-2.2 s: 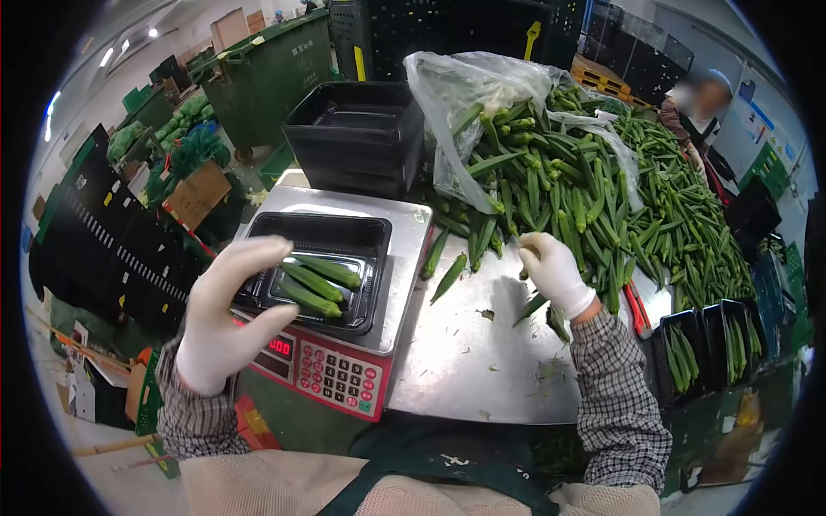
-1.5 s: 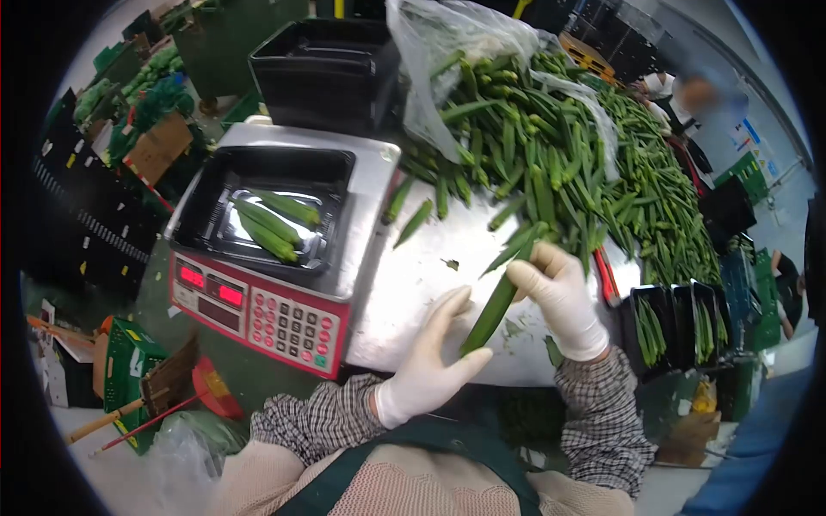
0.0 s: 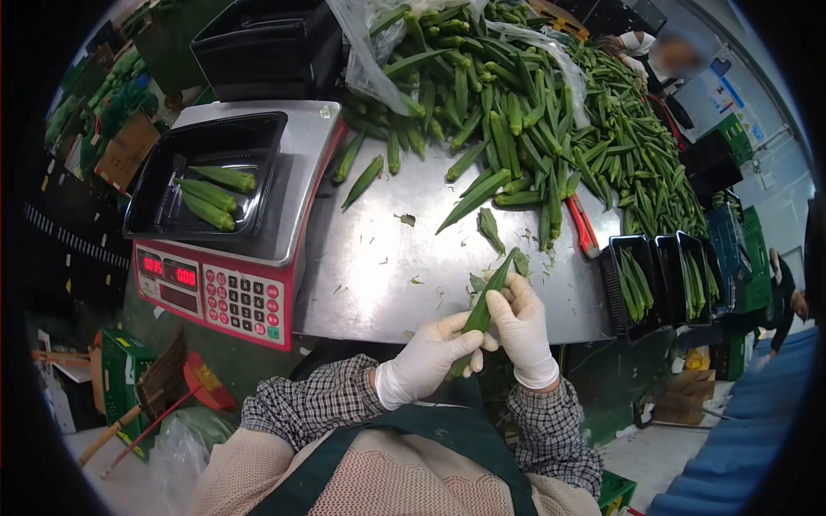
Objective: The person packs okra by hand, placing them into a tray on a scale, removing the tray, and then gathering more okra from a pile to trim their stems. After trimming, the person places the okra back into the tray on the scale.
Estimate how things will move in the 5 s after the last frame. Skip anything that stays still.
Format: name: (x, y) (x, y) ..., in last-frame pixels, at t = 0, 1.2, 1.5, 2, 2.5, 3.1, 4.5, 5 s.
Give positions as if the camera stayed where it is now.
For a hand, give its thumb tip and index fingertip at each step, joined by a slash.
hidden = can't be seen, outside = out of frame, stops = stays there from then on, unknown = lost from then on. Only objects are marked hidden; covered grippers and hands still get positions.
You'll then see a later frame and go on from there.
long okra pod: (474, 200) (474, 200) (476, 178) hidden hidden hidden hidden hidden
large bunch of okra pods: hidden hidden hidden hidden hidden (407, 276) (430, 266) (441, 266)
left hand: (483, 334)/(494, 331) (414, 262)/(440, 267) (417, 264)/(443, 269) (419, 264)/(446, 271) (409, 271)/(441, 273) (423, 274)/(439, 264) (440, 249)/(459, 253) (439, 250)/(470, 250)
right hand: (488, 294)/(486, 278) (529, 207)/(521, 186) (510, 192)/(509, 174) (586, 294)/(585, 278) (363, 157)/(350, 146) (412, 188)/(417, 176) (483, 167)/(500, 137) (477, 250)/(470, 222)

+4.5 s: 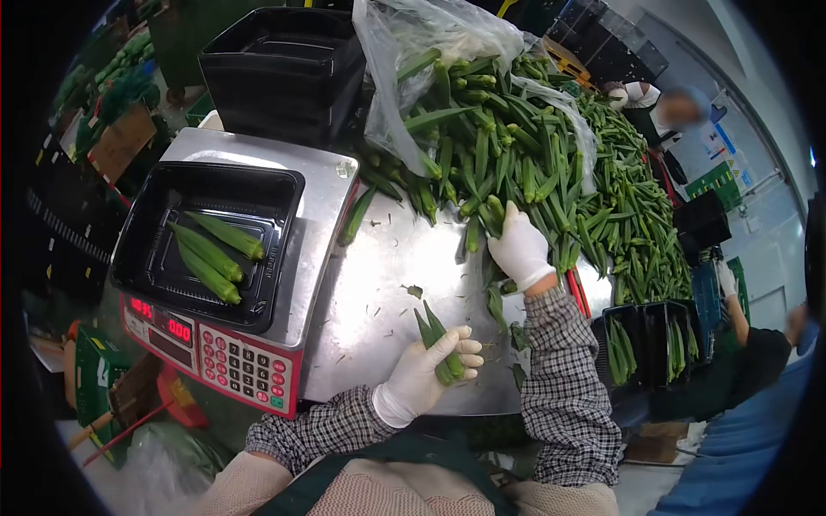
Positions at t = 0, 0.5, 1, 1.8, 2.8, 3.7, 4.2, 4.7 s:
large bunch of okra pods: (439, 346) (451, 349) (453, 341) (457, 356) (441, 345) (438, 343) (444, 339) (445, 341)
left hand: (451, 332)/(466, 333) (451, 336)/(480, 334) (438, 322)/(473, 322) (477, 372)/(492, 354) (452, 351)/(476, 332) stops
right hand: (493, 238)/(512, 208) (488, 338)/(487, 316) (500, 353)/(521, 306) (520, 370)/(512, 350) (548, 321)/(554, 299) (520, 333)/(512, 323) (547, 292)/(541, 284) (515, 227)/(523, 223)

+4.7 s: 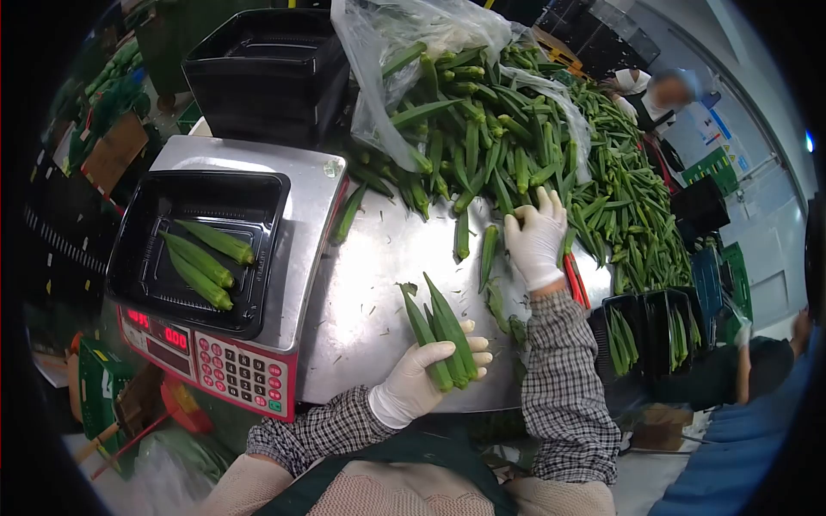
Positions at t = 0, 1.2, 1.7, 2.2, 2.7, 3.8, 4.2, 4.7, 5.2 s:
large bunch of okra pods: (441, 338) (454, 343) (455, 342) (459, 346) (466, 345) (459, 342) stops
left hand: (448, 346)/(469, 326) (465, 351)/(480, 337) (462, 348)/(478, 334) (464, 352)/(487, 335) (466, 359)/(484, 334) (454, 345)/(480, 331) (456, 347)/(481, 339) (452, 360)/(489, 334) (460, 358)/(486, 334)
right hand: (509, 219)/(518, 214) (553, 331)/(541, 323) (545, 252)/(541, 231) (571, 266)/(552, 271) (554, 261)/(570, 258) (525, 298)/(528, 281) (526, 358)/(525, 347) (523, 328)/(530, 313) (540, 320)/(541, 306)

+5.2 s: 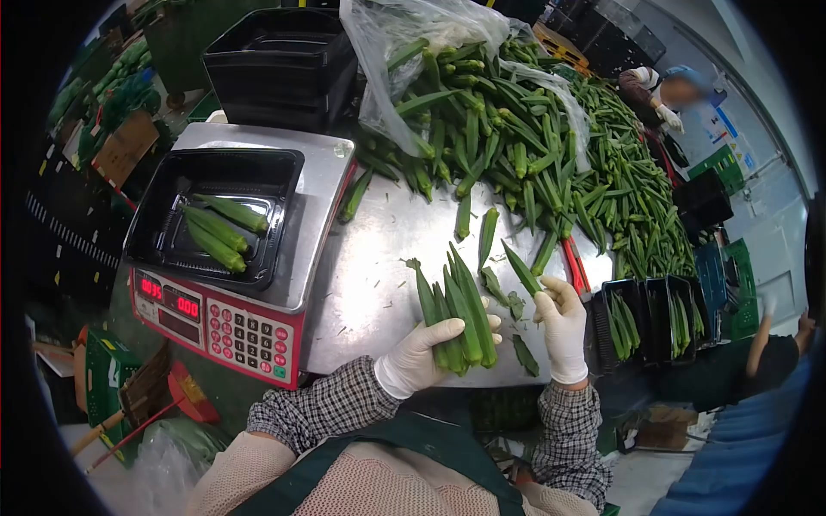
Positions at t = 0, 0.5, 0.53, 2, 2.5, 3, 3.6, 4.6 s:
large bunch of okra pods: (456, 313) (459, 314) (459, 314) (458, 325) (448, 314) (220, 200) (241, 202) (228, 221)
left hand: (458, 323)/(485, 304) (450, 324)/(480, 309) (452, 324)/(482, 308) (457, 322)/(493, 311) (455, 319)/(486, 310) (171, 185)/(203, 161) (165, 227)/(190, 213) (428, 359)/(451, 346)
right hand: (538, 294)/(539, 281) (509, 327)/(509, 314) (510, 325)/(510, 312) (576, 293)/(568, 282) (541, 328)/(526, 307) (216, 195)/(228, 163) (225, 181)/(221, 157) (518, 233)/(515, 229)

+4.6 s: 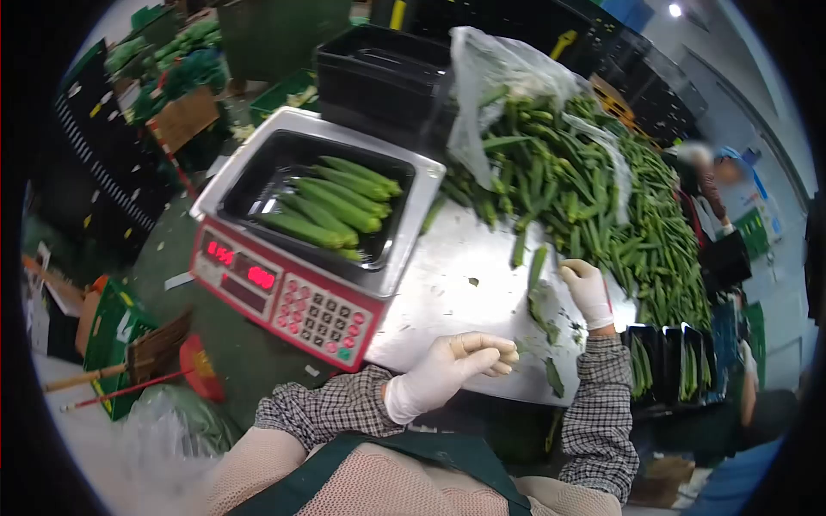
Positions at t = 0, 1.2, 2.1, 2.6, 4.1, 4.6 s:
small okra pod: hidden (513, 321) (491, 321) (498, 328) (501, 326) (462, 323)
long okra pod: hidden hidden hidden hidden (530, 341) (490, 314)
left hand: (494, 354)/(510, 348) (507, 327)/(522, 330) (513, 330)/(516, 343) (521, 338)/(523, 352) (519, 337)/(536, 339) (490, 336)/(501, 311)
right hand: (564, 269)/(562, 265) (566, 229)/(572, 233) (600, 273)/(609, 261) (557, 237)/(576, 220) (581, 298)/(575, 291) (559, 357)/(558, 352)

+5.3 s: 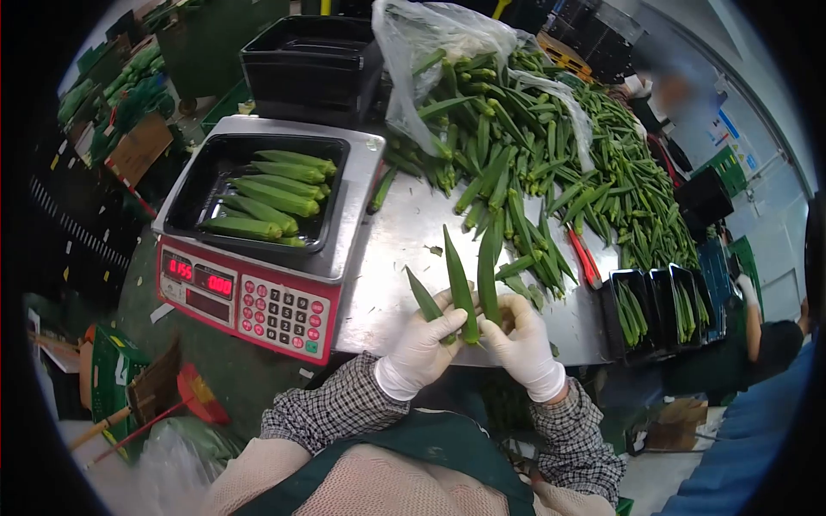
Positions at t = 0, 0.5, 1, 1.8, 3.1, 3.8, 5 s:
black plastic tray: (258, 193) (258, 193) (258, 193) (258, 193) (258, 192) (645, 304) hidden
black plastic tray: (312, 52) (312, 52) (312, 52) (312, 52) (312, 52) (312, 52) outside
large bunch of okra pods: (271, 197) (271, 197) (271, 197) (271, 197) (268, 196) (646, 307) hidden
small okra pod: (426, 301) (349, 307) (335, 337) (361, 338) (389, 350) (442, 311) (448, 303)
long okra pod: (460, 286) (372, 230) (259, 207) (259, 207) hidden hidden hidden
long okra pod: (488, 273) (403, 206) (261, 175) (261, 175) hidden hidden hidden
left hand: (465, 312)/(475, 287) (397, 299)/(387, 248) (375, 345)/(389, 321) (393, 348)/(410, 334) (422, 368)/(432, 345) (476, 320)/(481, 305) (478, 312)/(497, 314)
right hand: (489, 324)/(492, 309) (426, 277)/(425, 233) (379, 153)/(380, 142) (318, 163)/(327, 157) (305, 193)/(344, 223) (658, 340)/(649, 346) (285, 35)/(295, 26)

